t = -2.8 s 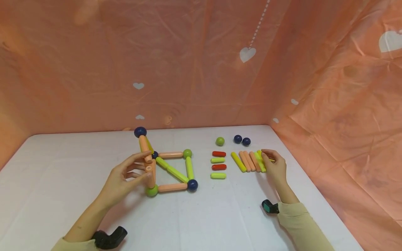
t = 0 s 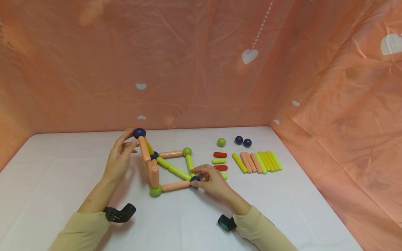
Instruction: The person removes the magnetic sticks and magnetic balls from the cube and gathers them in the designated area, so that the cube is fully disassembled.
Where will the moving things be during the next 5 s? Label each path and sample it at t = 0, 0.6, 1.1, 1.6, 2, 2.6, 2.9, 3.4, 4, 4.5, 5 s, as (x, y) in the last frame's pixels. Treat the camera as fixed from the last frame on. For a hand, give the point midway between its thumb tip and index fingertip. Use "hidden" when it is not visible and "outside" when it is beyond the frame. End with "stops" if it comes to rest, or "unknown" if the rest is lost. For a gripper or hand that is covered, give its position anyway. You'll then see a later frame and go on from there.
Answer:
magnetic stick-and-ball frame: (166, 169) (164, 168) (157, 168) (156, 171) (157, 174) (158, 174) stops
long peach magnetic stick: (155, 176) (157, 179) (163, 178) (171, 179) (177, 178) (182, 173) (183, 172) (184, 172) (183, 171) (188, 173) (199, 160)
long peach magnetic stick: (144, 149) (140, 153) (140, 158) (147, 162) (152, 165) (158, 163) stops
dark blue magnetic ball: (139, 133) (130, 139) (122, 148) (123, 157) (125, 165) (132, 169) stops
short lime magnetic stick: hidden hidden (133, 161) (138, 168) (142, 173) (149, 175) stops
left hand: (132, 134) (128, 138) (121, 147) (124, 158) (128, 166) (135, 170) stops
right hand: (188, 178) (187, 171) (186, 164) (185, 159) (182, 156) (179, 149) (181, 145) (187, 166) (180, 177) (182, 179) (192, 166)

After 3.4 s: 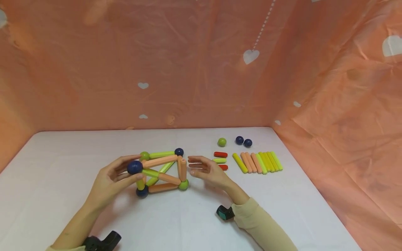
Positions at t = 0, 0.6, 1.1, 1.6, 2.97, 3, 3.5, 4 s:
long peach magnetic stick: (183, 170) (183, 170) (188, 172) (199, 159) (248, 151) (249, 151) (268, 148) (282, 150)
right hand: (187, 165) (180, 176) (182, 178) (192, 165) (245, 155) (246, 155) (266, 151) (281, 153)

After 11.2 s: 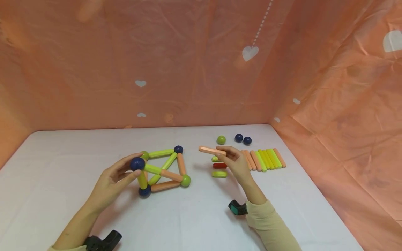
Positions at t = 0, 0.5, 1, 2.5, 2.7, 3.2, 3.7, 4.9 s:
long peach magnetic stick: (212, 151) (230, 149) (245, 150) (286, 153) (286, 155) (283, 155) stops
left hand: (139, 163) (139, 162) (138, 163) (138, 163) (138, 163) (138, 162) (139, 162) (142, 181)
right hand: (215, 152) (232, 149) (247, 150) (288, 156) (287, 157) (281, 158) (281, 152) (237, 150)

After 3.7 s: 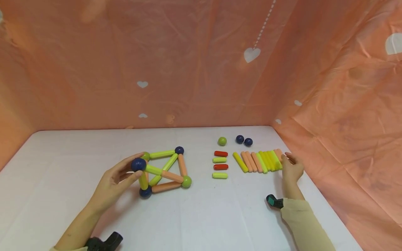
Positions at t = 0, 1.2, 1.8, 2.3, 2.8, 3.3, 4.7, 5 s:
dark blue magnetic ball: (138, 165) (139, 165) (139, 165) (139, 165) (140, 165) (139, 165) (148, 155) (145, 160)
left hand: (140, 163) (143, 182) stops
right hand: (283, 154) (238, 152) (213, 149) (190, 150) (167, 156) (144, 161) (143, 156) (142, 161)

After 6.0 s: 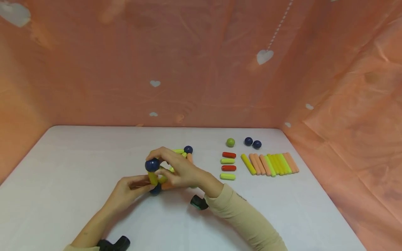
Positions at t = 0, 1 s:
dark blue magnetic ball: (152, 165) (158, 154)
right hand: (148, 167) (156, 155)

